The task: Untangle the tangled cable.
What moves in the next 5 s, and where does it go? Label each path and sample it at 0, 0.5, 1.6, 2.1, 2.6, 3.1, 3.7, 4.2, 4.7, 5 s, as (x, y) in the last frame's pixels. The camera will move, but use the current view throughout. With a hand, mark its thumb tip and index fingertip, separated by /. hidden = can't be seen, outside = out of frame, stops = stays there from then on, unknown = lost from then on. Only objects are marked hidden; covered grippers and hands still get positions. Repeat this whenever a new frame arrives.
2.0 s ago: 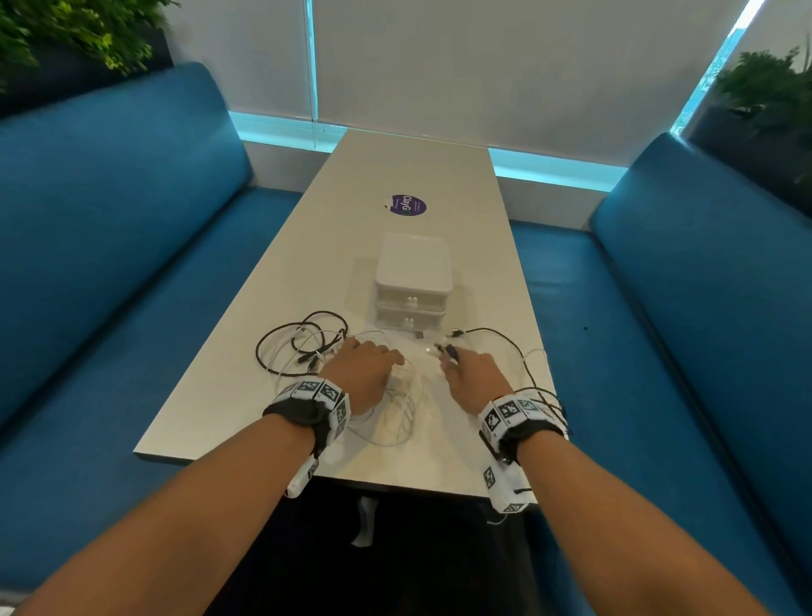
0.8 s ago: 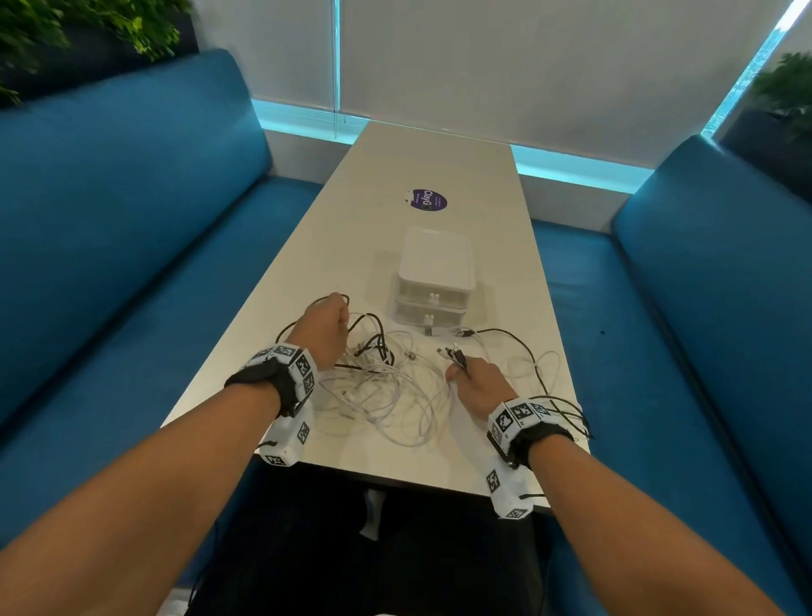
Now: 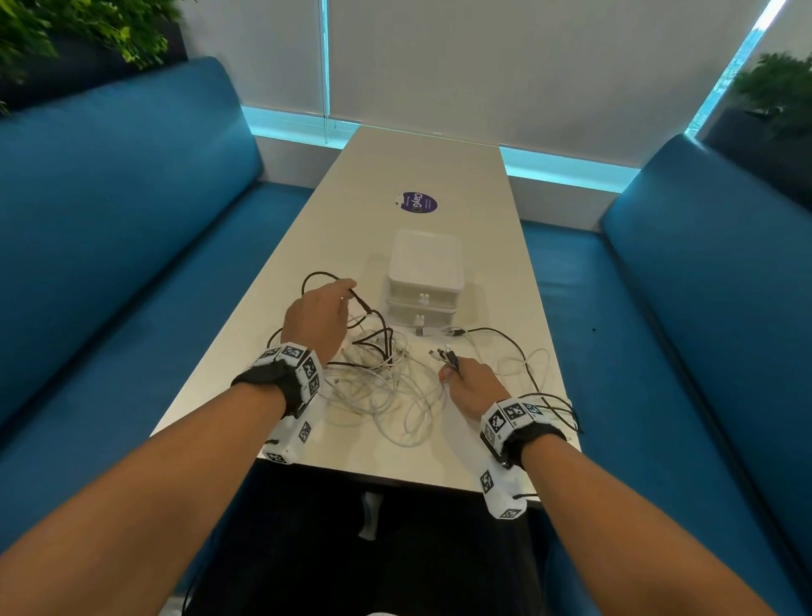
bunch of black and white cables: (510, 366) (515, 365) (521, 368) (525, 365) (522, 366) (521, 362) (517, 364) (526, 358) (519, 365) (528, 367)
black cable: (360, 320) (331, 332) (347, 344) (350, 346) (354, 347) (350, 348) (335, 345) (334, 353) (324, 348) (409, 368)
left hand: (339, 298)/(351, 284) (407, 315)/(409, 317) (444, 372)/(447, 367) (436, 371)/(424, 380) (445, 387)/(429, 390) (427, 372)/(410, 376) (429, 369)/(420, 370) (407, 365)/(409, 366) (425, 373)/(424, 374) (399, 365)/(393, 367)
right hand: (448, 368)/(447, 379) (465, 364)/(449, 373) (458, 345)/(456, 368) (480, 341)/(473, 358) (458, 335)/(452, 356) (472, 345)/(463, 361) (438, 365)/(441, 388) (485, 353)/(488, 362) (446, 367)/(445, 388) (486, 367)/(486, 387)

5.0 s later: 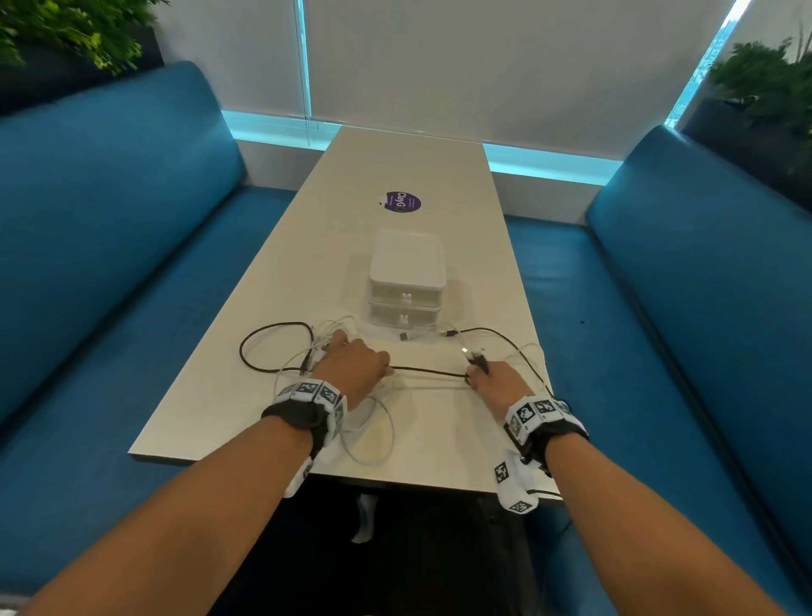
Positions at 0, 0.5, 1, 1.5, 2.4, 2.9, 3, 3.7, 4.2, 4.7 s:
black cable: (393, 368) (403, 364) (405, 363) (412, 369) (424, 370) (423, 364) (427, 365) (425, 366) (442, 368) (481, 360)
left hand: (383, 365)/(378, 368) (394, 365)/(381, 373) (391, 373)/(386, 378) (391, 368)/(384, 367) (396, 367)/(388, 370) (397, 379)/(402, 378) (399, 374)/(402, 376) (397, 369)/(400, 373) (386, 366)/(383, 369) (398, 368)/(394, 375)
right hand: (470, 364)/(471, 384) (469, 337)/(454, 345) (436, 343)/(425, 356) (462, 368)/(463, 376) (462, 365)/(466, 376) (422, 370)/(420, 385) (425, 378)/(421, 392) (426, 361)/(430, 373) (467, 364)/(468, 373) (420, 364)/(426, 378)

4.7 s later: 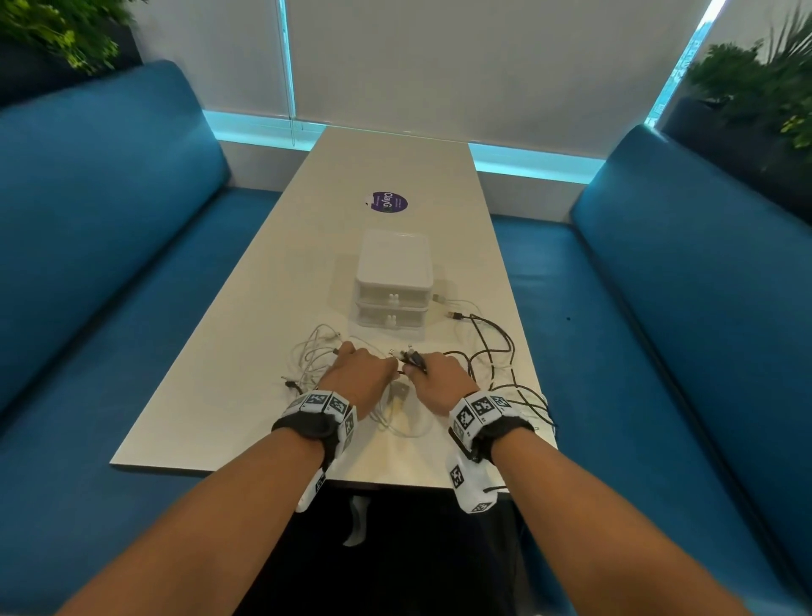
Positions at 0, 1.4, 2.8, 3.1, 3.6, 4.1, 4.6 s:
bunch of black and white cables: (488, 361) (487, 359) (515, 352) (504, 351) (499, 351) (488, 363) (484, 360)
black cable: (469, 359) (473, 354) (493, 344) (486, 340) (476, 344) stops
left hand: (387, 369)/(383, 376) (388, 375)/(382, 380) (383, 372)/(376, 363) (381, 368)/(377, 368) (358, 370)/(376, 357) (367, 377)/(384, 372) (348, 343)/(364, 330)
right hand: (408, 365)/(415, 378) (407, 377)/(415, 388) (514, 380)/(509, 383) (465, 362)/(467, 366) (490, 359)/(489, 348) (434, 381)/(432, 380) (441, 353)/(442, 363)

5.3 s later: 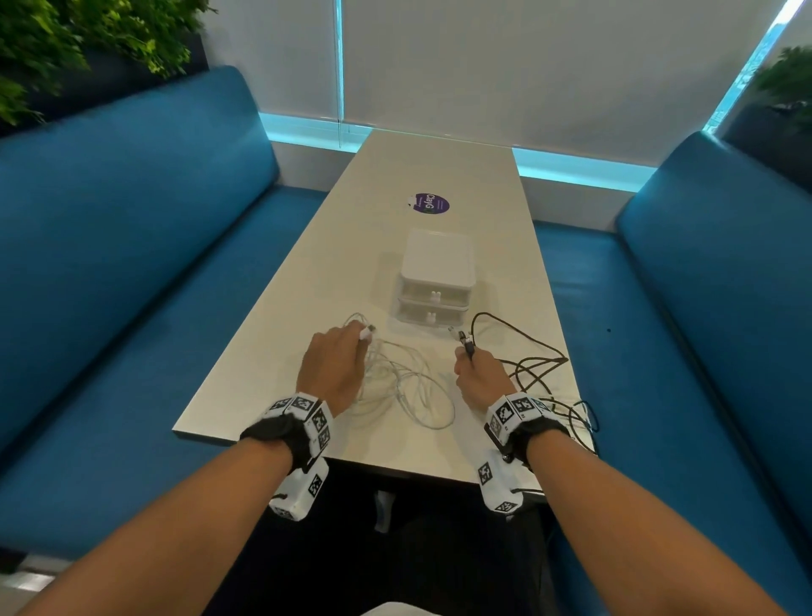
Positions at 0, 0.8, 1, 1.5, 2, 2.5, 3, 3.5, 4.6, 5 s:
black cable: (520, 358) (527, 356) (527, 355) (525, 354) (520, 346) (516, 341) (511, 343) (516, 343) stops
white cable: (406, 381) (435, 395) (437, 398) (438, 390) (433, 391) (437, 384) (434, 381) (442, 375) (455, 366) (452, 361)
left hand: (363, 332)/(363, 344) (446, 369)/(437, 387) (441, 370)/(447, 373) (435, 377)/(419, 387) (425, 384)/(420, 397) (430, 364)/(417, 367) (422, 360)/(421, 361) (413, 367)/(424, 377) (455, 411)/(437, 389) (427, 388)/(427, 384)
right hand: (457, 347)/(455, 371) (455, 345)/(451, 369) (451, 346)/(457, 371) (469, 328)/(461, 353) (437, 334)/(439, 360) (475, 337)/(465, 357) (444, 360)/(437, 373) (464, 351)/(466, 360) (492, 351)/(494, 358) (479, 353)/(484, 359)

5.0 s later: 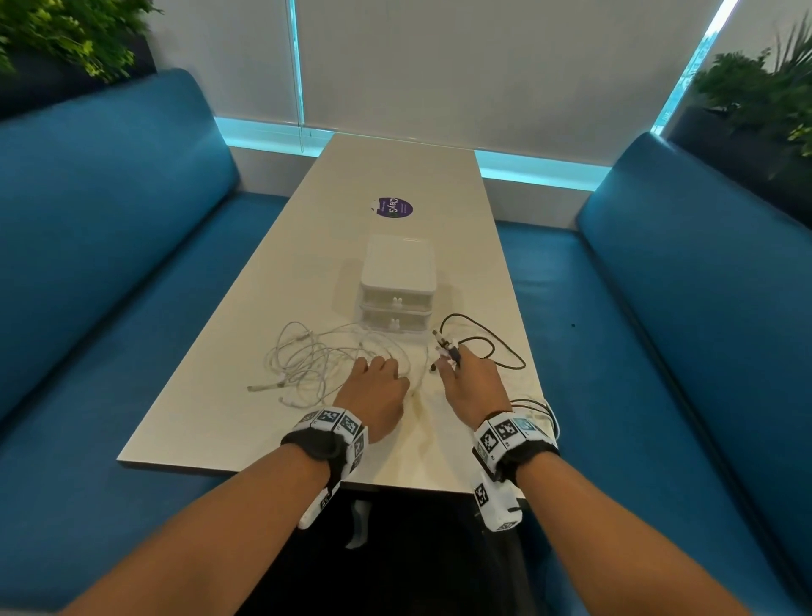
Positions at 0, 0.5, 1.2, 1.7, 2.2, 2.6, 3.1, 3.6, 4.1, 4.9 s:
bunch of black and white cables: (480, 356) (470, 354) (489, 356) (471, 358) (480, 352) (474, 358) (497, 353) (495, 360) (495, 361) (500, 364)
black cable: (480, 348) (470, 344) (489, 348) (471, 349) (479, 344) (476, 348) (497, 343) (495, 350) (495, 353) (500, 357)
white cable: (414, 368) (410, 369) (415, 379) (403, 372) (412, 369) (416, 372) (422, 384) (429, 375) (425, 363) (436, 347)
left hand: (391, 396)/(392, 393) (401, 386)/(398, 387) (388, 370)/(383, 378) (399, 385)/(397, 390) (384, 374)/(380, 385) (405, 384)/(398, 391) (384, 374)/(376, 384) (413, 384)/(409, 389) (426, 363)/(413, 360) (414, 358)/(425, 342)
right hand: (441, 358)/(448, 364) (423, 366)/(427, 376) (456, 368)/(464, 373) (413, 389)/(418, 397) (448, 367)/(448, 371) (419, 384)/(426, 393) (478, 376)/(476, 381) (423, 384)/(423, 392) (437, 385)/(434, 394) (431, 399)/(431, 411)

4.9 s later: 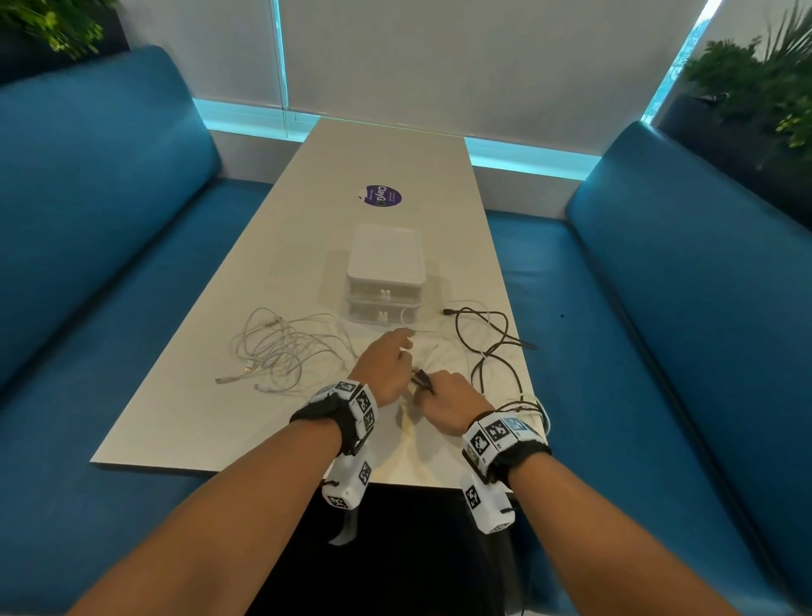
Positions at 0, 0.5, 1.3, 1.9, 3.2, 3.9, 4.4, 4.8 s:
white cable: (425, 340) (424, 353) (427, 352) (448, 344) (420, 359) (410, 354) stops
thin white cable: (279, 351) (279, 351) (317, 347) (326, 346) (305, 349) (311, 351) (303, 350) (296, 345)
left hand: (402, 352)/(413, 336) (344, 333)/(351, 338) (316, 288)/(308, 294) (385, 378)/(396, 353) (331, 389)/(333, 394) (368, 388)/(364, 394) (362, 385)/(363, 392) (361, 375)/(346, 385)
right hand: (420, 394)/(420, 406) (395, 397)/(391, 409) (388, 354)/(380, 365) (409, 344)/(399, 363) (415, 385)/(426, 399) (378, 375)/(375, 393) (369, 385)/(376, 392) (408, 368)/(413, 370)

